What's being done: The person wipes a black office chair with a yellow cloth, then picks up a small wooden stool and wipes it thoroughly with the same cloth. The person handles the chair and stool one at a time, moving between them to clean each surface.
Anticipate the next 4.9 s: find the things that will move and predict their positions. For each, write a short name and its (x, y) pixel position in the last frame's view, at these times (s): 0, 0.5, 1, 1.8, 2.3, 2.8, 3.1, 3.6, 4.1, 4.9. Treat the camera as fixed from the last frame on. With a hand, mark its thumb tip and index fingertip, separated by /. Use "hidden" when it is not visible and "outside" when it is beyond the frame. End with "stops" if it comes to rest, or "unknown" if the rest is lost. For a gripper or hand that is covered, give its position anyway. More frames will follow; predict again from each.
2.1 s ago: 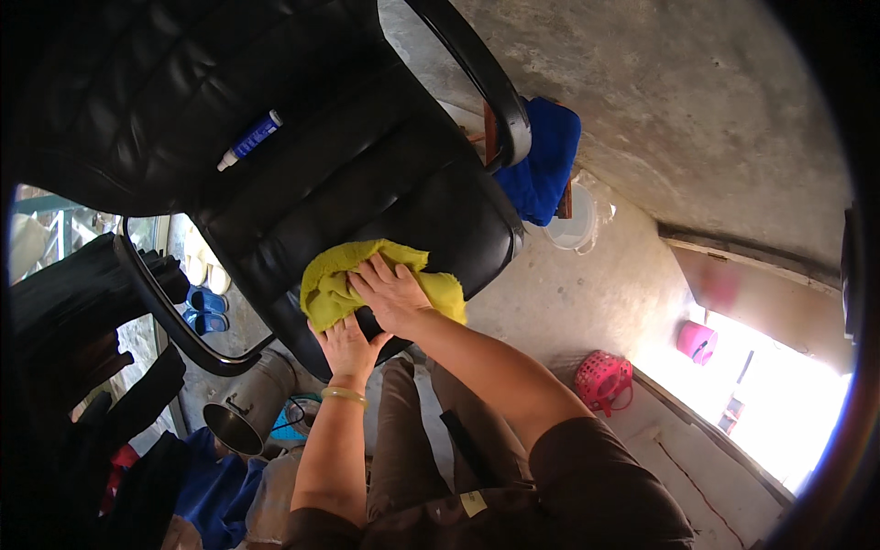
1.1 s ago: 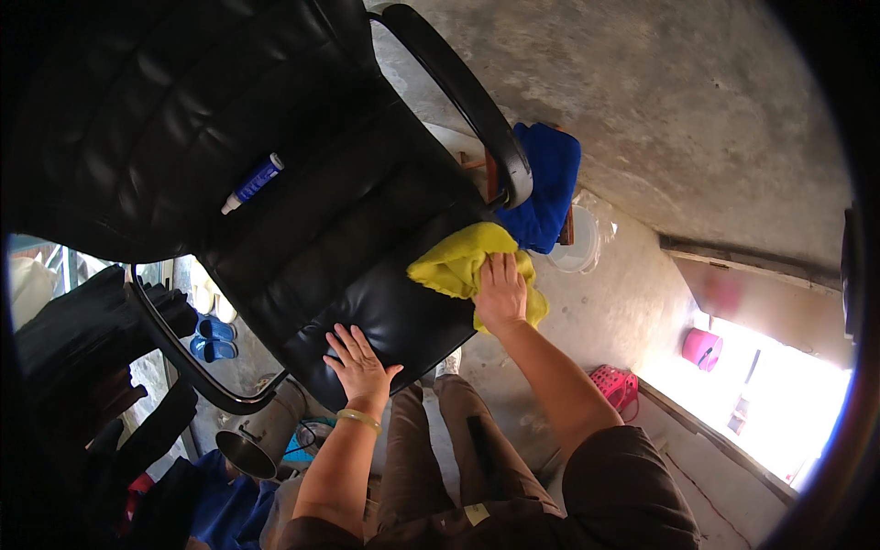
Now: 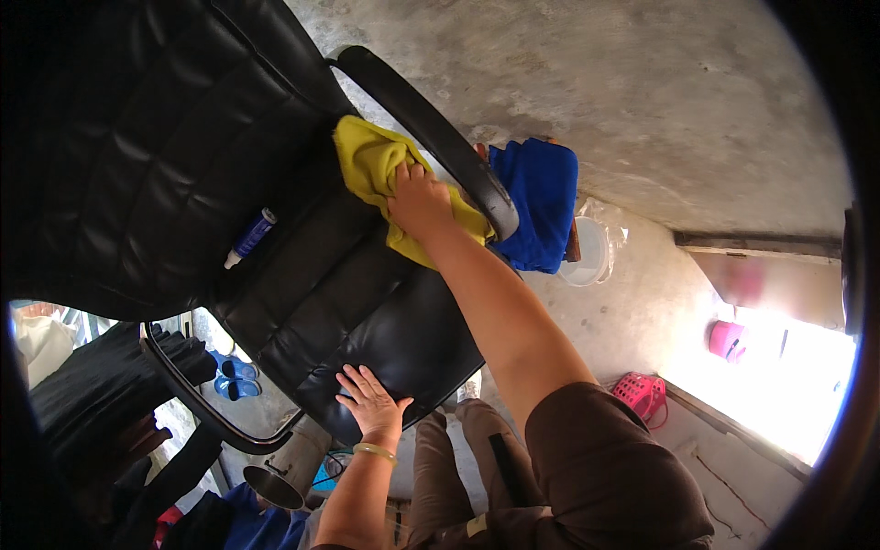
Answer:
yellow cloth: (392, 176) (430, 236) (469, 322) (360, 332) (471, 280) (490, 280) (499, 286) (490, 283) (429, 235) (497, 289)
right hand: (389, 201)/(405, 163) (427, 259)/(440, 221) (477, 351)/(484, 318) (368, 350)/(358, 323) (473, 302)/(479, 271) (498, 293)/(503, 269) (511, 295)/(511, 279) (507, 304)/(506, 276) (442, 243)/(442, 231) (507, 299)/(508, 289)

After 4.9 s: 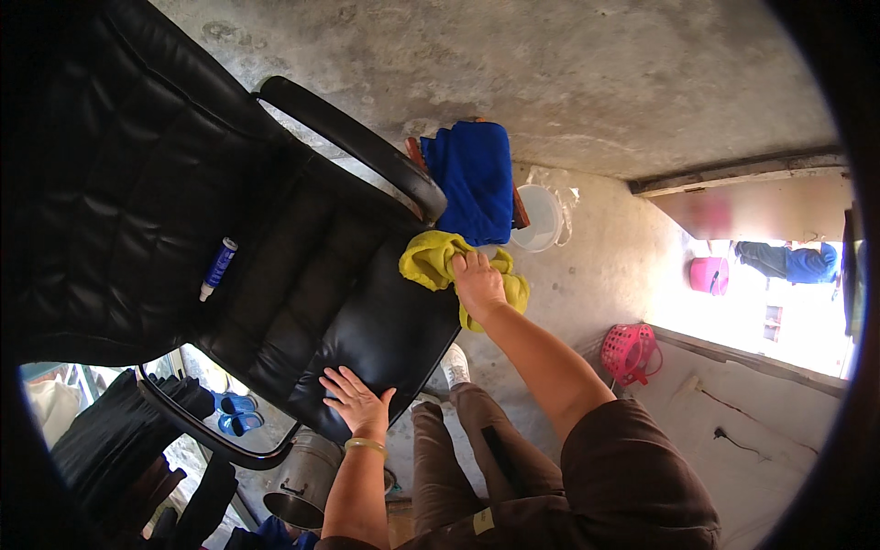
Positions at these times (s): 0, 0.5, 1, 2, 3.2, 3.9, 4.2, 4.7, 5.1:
yellow cloth: (451, 268) (498, 339) (511, 356) (513, 436) (621, 374) (665, 333) (671, 331) (630, 339) (601, 339)
left hand: (391, 389)/(339, 368) (387, 391)/(336, 367) (368, 384)/(334, 364) (510, 444)/(504, 421) (631, 355)/(615, 350) (674, 317)/(666, 310) (662, 304)/(659, 303) (563, 299)/(556, 301) (536, 287)/(517, 283)
right hand: (463, 276)/(462, 266) (500, 332)/(499, 317) (528, 343)/(504, 347) (512, 431)/(495, 409) (625, 369)/(617, 350) (669, 335)/(673, 306) (675, 334)/(678, 303) (634, 325)/(627, 302) (602, 328)/(593, 313)

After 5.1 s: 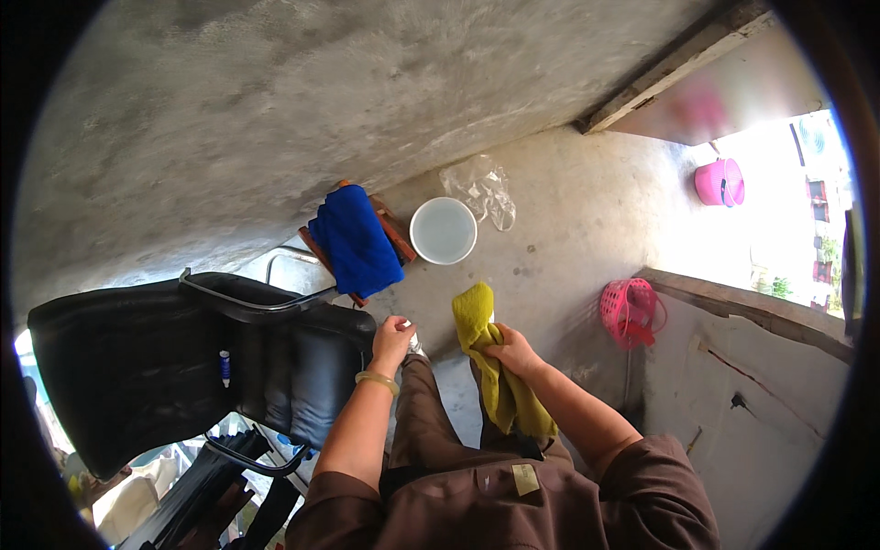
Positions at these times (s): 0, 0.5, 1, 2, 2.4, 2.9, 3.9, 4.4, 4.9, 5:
yellow cloth: (490, 357) (468, 346) (459, 343) (455, 339) (441, 334) (399, 342) (397, 340) (436, 303) (429, 261) (426, 261)
blue towel: (355, 242) (355, 242) (352, 235) (352, 242) (328, 253) (223, 273) (200, 294) stops
left hand: (414, 324)/(404, 321) (407, 280)/(380, 267) (396, 245)/(360, 238) (352, 249)/(338, 243) (313, 271)/(307, 253) (210, 317)/(197, 300) (248, 332)/(253, 330) (340, 276)/(334, 276) (342, 262)/(329, 271) (343, 262)/(333, 268)
right hand: (483, 349)/(482, 331) (460, 338)/(461, 323) (456, 338)/(457, 324) (449, 334)/(451, 322) (432, 326)/(432, 314) (390, 338)/(389, 321) (390, 333)/(393, 317) (428, 296)/(431, 282) (423, 254)/(424, 239) (421, 254)/(422, 240)

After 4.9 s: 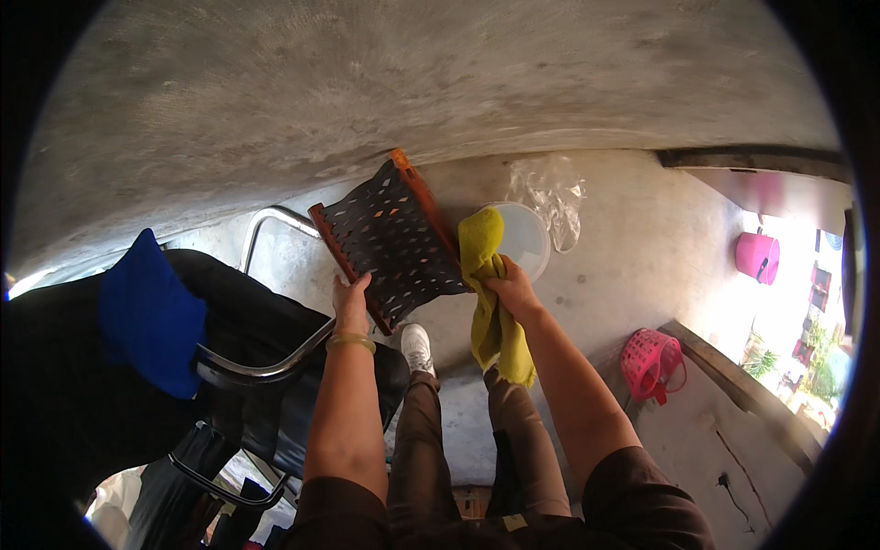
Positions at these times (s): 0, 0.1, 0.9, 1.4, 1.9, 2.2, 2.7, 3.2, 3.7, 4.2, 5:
yellow cloth: (490, 291) (486, 290) (475, 293) (464, 304) (502, 377) (518, 416) (557, 484) (601, 518) (599, 519) (572, 533) (528, 529)
wooden folding stool with woven seat: (393, 242) (391, 243) (390, 243) (387, 261) (420, 309) (436, 342) (488, 400) (580, 442) (610, 446) (605, 454) (576, 460)
left hand: (369, 270)/(342, 270) (370, 269)/(349, 267) (367, 274)/(347, 272) (390, 280)/(374, 282) (406, 340)/(393, 340) (423, 373)/(409, 372) (451, 430)/(439, 422) (548, 447)/(539, 443) (620, 448)/(613, 436) (622, 443)/(619, 425) (596, 461)/(597, 450)
right hand: (486, 282)/(487, 258) (482, 280)/(483, 257) (462, 285)/(467, 266) (457, 307)/(461, 280) (494, 376)/(494, 351) (510, 415)/(511, 394) (553, 481)/(555, 463) (611, 509)/(612, 495) (613, 512)/(616, 501) (588, 530)/(593, 521) (538, 529)/(542, 522)

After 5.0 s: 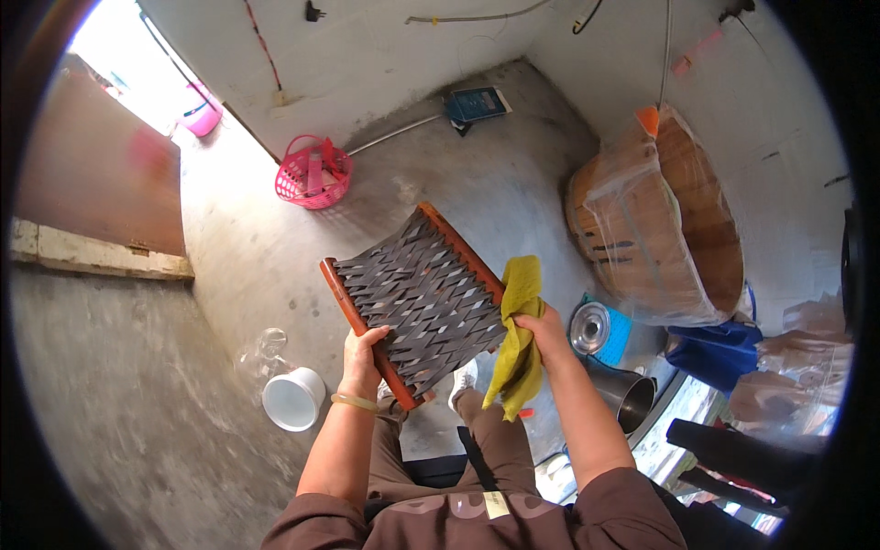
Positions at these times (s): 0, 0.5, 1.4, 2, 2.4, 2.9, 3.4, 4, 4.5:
yellow cloth: (518, 333) (523, 359) (527, 404) (610, 383) (438, 476) (617, 367) (482, 485) (615, 403) (561, 455)
wooden folding stool with woven seat: (418, 302) (437, 313) (454, 405) (462, 408) (479, 405) (481, 438) (491, 440) (498, 488) (486, 474)
left hand: (382, 328)/(377, 321) (405, 339)/(400, 312) (437, 416)/(426, 398) (426, 427)/(416, 410) (421, 431)/(410, 410) (438, 460)/(427, 444) (433, 471)/(425, 444) (443, 514)/(442, 499) (450, 509)/(450, 492)
right hand: (518, 317)/(514, 303) (526, 345)/(521, 331) (522, 417)/(571, 392) (637, 371)/(663, 351) (460, 465)/(466, 475) (623, 354)/(634, 341) (499, 480)/(518, 483) (629, 399)/(643, 383) (562, 456)/(556, 430)

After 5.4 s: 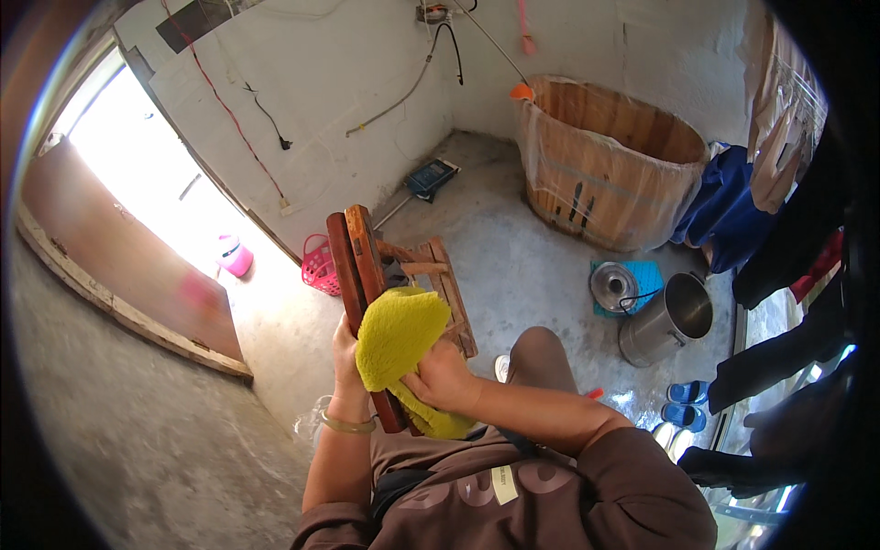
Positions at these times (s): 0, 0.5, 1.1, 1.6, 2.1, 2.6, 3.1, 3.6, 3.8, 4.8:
yellow cloth: (407, 349) (422, 271) (432, 368) (400, 259) (422, 369) (444, 328) (440, 356) (458, 321) (443, 368) (438, 376)
wooden folding stool with woven seat: (389, 296) (405, 341) (387, 288) (401, 339) (374, 287) (361, 297) (362, 296) (354, 301) (354, 298) (360, 309)
left hand: (381, 320)/(377, 303) (409, 332)/(406, 322) (376, 302)/(384, 294) (384, 317)/(392, 303) (352, 313)/(359, 297) (314, 328)/(333, 315) (314, 325)/(333, 310) (308, 335)/(324, 315) (307, 338)/(322, 314) (312, 347)/(326, 320)
right hand: (398, 373)/(399, 347) (406, 267)/(414, 250) (419, 398)/(424, 366) (380, 257)/(399, 233) (410, 399)/(406, 371) (439, 347)/(441, 336) (420, 391)/(409, 365) (448, 341)/(440, 322) (421, 396)/(405, 373) (421, 399)/(409, 378)

